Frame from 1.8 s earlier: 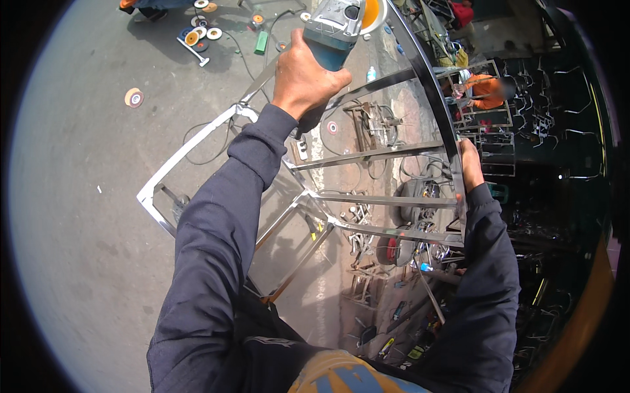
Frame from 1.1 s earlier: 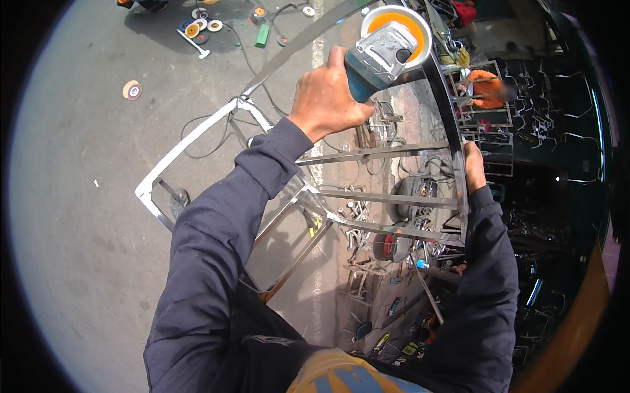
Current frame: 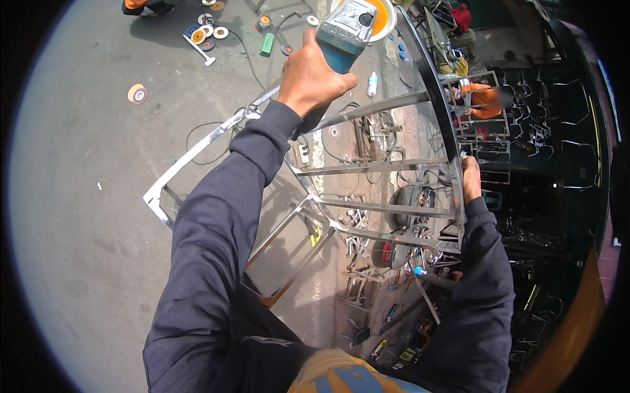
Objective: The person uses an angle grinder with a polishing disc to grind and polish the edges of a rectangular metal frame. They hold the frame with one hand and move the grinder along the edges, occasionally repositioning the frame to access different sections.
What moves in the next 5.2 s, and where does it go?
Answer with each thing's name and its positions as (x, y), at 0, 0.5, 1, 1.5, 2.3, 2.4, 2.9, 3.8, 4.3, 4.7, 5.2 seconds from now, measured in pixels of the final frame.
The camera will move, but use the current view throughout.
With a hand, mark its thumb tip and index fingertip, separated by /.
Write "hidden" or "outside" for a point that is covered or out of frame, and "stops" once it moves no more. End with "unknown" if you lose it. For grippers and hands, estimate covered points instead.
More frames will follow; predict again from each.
teal angle grinder with polishing disc: (342, 41) (323, 71) (310, 42) (350, 43) (345, 50) (345, 51) (332, 64) (326, 64) (295, 95) (298, 89) (339, 56)
left hand: (348, 72)/(317, 39) (330, 97)/(303, 68) (323, 68)/(290, 42) (356, 75)/(326, 41) (348, 80)/(318, 47) (348, 81)/(318, 49) (339, 91)/(310, 59) (334, 93)/(302, 57) (308, 115)/(280, 91) (312, 110)/(287, 86) (349, 84)/(320, 50)

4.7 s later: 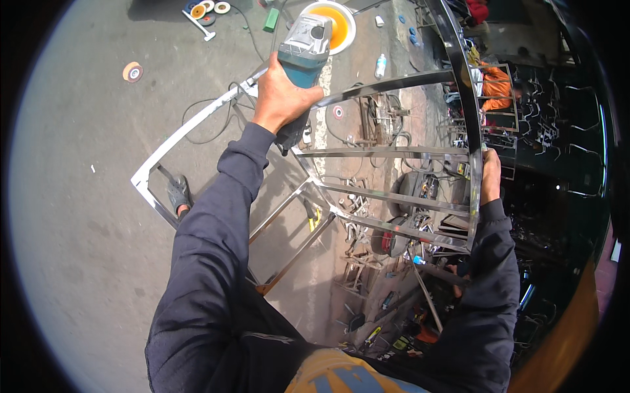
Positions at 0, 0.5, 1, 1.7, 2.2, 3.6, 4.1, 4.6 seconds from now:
teal angle grinder with polishing disc: (301, 61) (350, 25) (286, 72) (318, 63) (351, 55) (361, 31) (364, 34) (269, 120)
stainless steel chair frame: (312, 174) (313, 174) (315, 179) (318, 165) (317, 169) (318, 172) (319, 171) (330, 180)
small green polishing compound piece: (477, 146) (476, 144) (484, 148) (495, 153) (483, 143) (482, 136) (480, 133) (471, 132)
left hand: (316, 85)/(289, 58) (361, 57)/(328, 17) (303, 88)/(272, 67) (341, 80)/(306, 57) (360, 76)/(329, 41) (359, 51)/(340, 19) (361, 57)/(340, 25) (269, 127)/(275, 97)
right hand: (486, 150)/(478, 154) (480, 148)/(473, 151) (500, 165)/(493, 166) (494, 156)/(489, 162) (482, 148)/(478, 149) (479, 142)/(477, 142) (478, 142)/(476, 139) (469, 139)/(466, 137)

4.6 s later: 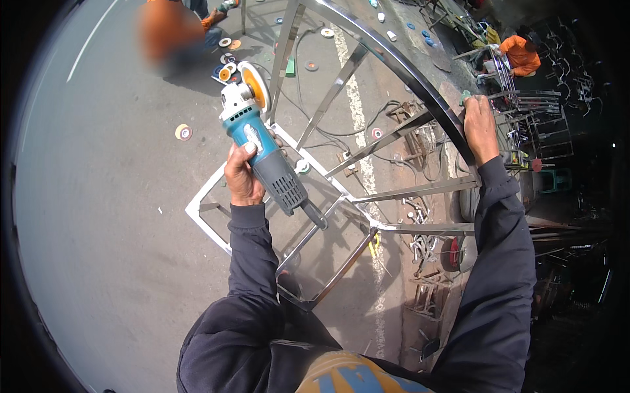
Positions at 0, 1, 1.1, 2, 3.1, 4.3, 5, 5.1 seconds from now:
teal angle grinder with polishing disc: (256, 142) (292, 72) (293, 69) (287, 88) (270, 121) (252, 59) (261, 61) (261, 59)
stainless steel chair frame: (340, 187) (355, 173) (356, 171) (362, 169) (375, 175) (351, 177) stops
small green polishing compound piece: (467, 97) (464, 104) (463, 105) (465, 103) (465, 102) (451, 100) stops
left hand: (251, 146)/(261, 126) (302, 92)/(276, 74) (303, 87)/(275, 69) (297, 108)/(271, 92) (271, 139)/(254, 124) (266, 83)/(237, 63) (278, 86)/(248, 67) (276, 85)/(246, 67)
right hand: (466, 105)/(465, 105) (463, 105)/(472, 114) (461, 106)/(471, 115) (459, 106)/(474, 115) (462, 115)/(466, 120) (450, 105)/(462, 108) stops

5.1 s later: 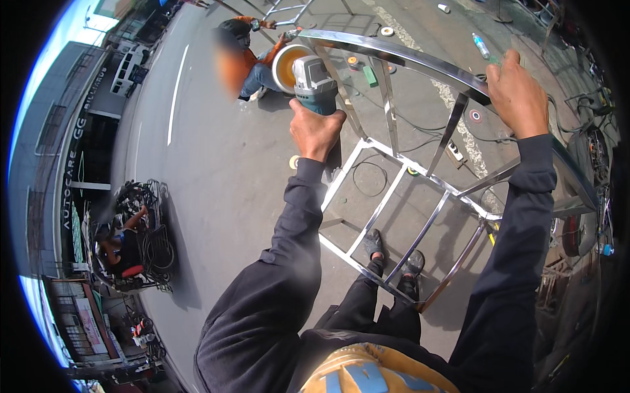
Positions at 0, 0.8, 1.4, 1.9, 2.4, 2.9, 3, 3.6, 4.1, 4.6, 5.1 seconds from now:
teal angle grinder with polishing disc: (317, 96) (343, 94) (363, 112) (374, 127) (372, 98) (372, 106) (365, 104) (351, 73) (414, 90) (270, 75) (260, 77)
stainless steel chair frame: (428, 177) (434, 175) (428, 179) (412, 165) (437, 168) (430, 167) (424, 165) (435, 183) (438, 181) (416, 177) (417, 175)
small green polishing compound piece: (494, 61) (494, 60) (500, 59) (542, 68) (567, 73) (558, 75) (555, 75) (549, 70) (544, 66) (527, 81) hidden
left hand: (339, 112)/(309, 106) (361, 104)/(331, 99) (378, 126)/(354, 115) (361, 139)/(390, 113) (360, 105)/(379, 79) (356, 103)/(383, 84) (350, 103)/(375, 84) (367, 91)/(349, 70) (410, 118)/(392, 84) (276, 68)/(289, 62) (292, 48)/(294, 52)
right hand: (495, 68)/(511, 67) (493, 68)/(509, 69) (499, 63)/(515, 64) (542, 75)/(547, 79) (567, 75)/(566, 81) (558, 76)/(560, 83) (555, 77)/(560, 83) (547, 70)/(553, 76) (543, 68)/(548, 75) (524, 77)/(534, 78) (515, 67)/(528, 70)

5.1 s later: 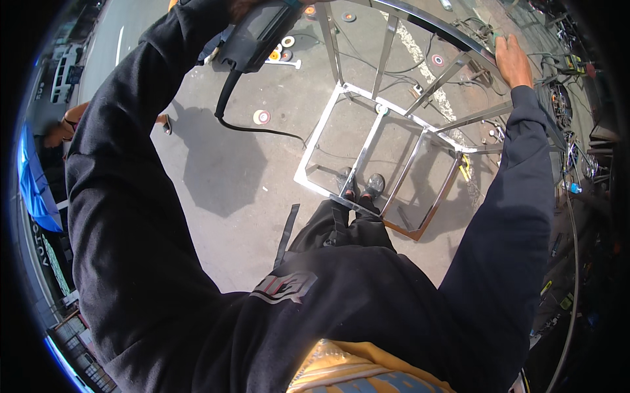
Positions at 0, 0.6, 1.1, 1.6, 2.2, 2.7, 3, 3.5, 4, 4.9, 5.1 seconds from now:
teal angle grinder with polishing disc: (262, 28) (239, 19) (261, 18) (253, 14) (250, 12) (248, 14) (247, 13) (276, 18) (338, 28) (247, 15) (249, 21)
stainless steel chair frame: (406, 116) (411, 114) (421, 117) (421, 119) (420, 117) (421, 117) (421, 117) (424, 120) (425, 121) (398, 110) (402, 112)
left hand: outside/(301, 3) (259, 2)/(256, 11) outside outside outside outside outside outside/(291, 3) (383, 19)/(356, 11) outside/(274, 2) (267, 10)/(270, 10)
right hand: (498, 34)/(507, 36) (490, 36)/(499, 40) (491, 33)/(496, 42) (488, 34)/(495, 42) (490, 33)/(497, 42) (490, 33)/(495, 44) (490, 32)/(496, 45) (489, 32)/(494, 43) (495, 28)/(501, 34) (530, 49)/(539, 58) (537, 54)/(544, 61)

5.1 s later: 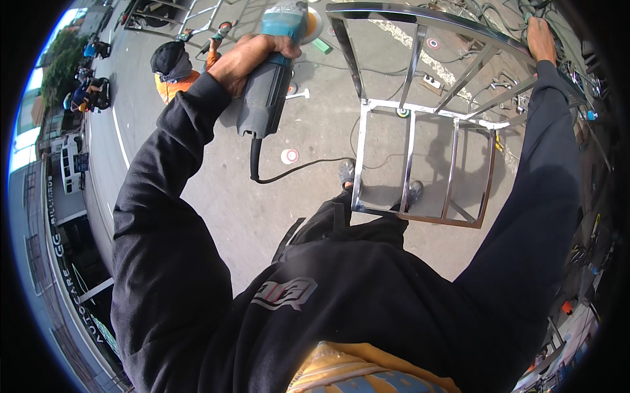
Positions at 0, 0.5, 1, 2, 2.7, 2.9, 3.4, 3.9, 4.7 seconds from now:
teal angle grinder with polishing disc: (273, 67) (287, 45) (414, 48) (270, 146) (300, 192) (357, 158) (382, 47) (385, 99) (381, 36)
stainless steel chair frame: (433, 112) (440, 114) (454, 119) (434, 111) (419, 122) (428, 122) (436, 107) (460, 108) (438, 108)
small green polishing compound piece: hidden hidden hidden (539, 30) (533, 12) (530, 7) outside hidden hidden
left hand: (293, 50)/(287, 50) (322, 20)/(304, 30) (460, 39)/(422, 30) (271, 138)/(275, 138) (283, 192)/(304, 170) (355, 161)/(360, 141) (408, 55)/(377, 55) (392, 91)/(383, 94) (407, 39)/(384, 42)
right hand: (530, 14)/(534, 16) (511, 13)/(515, 11) (516, 1)/(518, 1) (535, 23)/(539, 28) outside outside outside outside outside

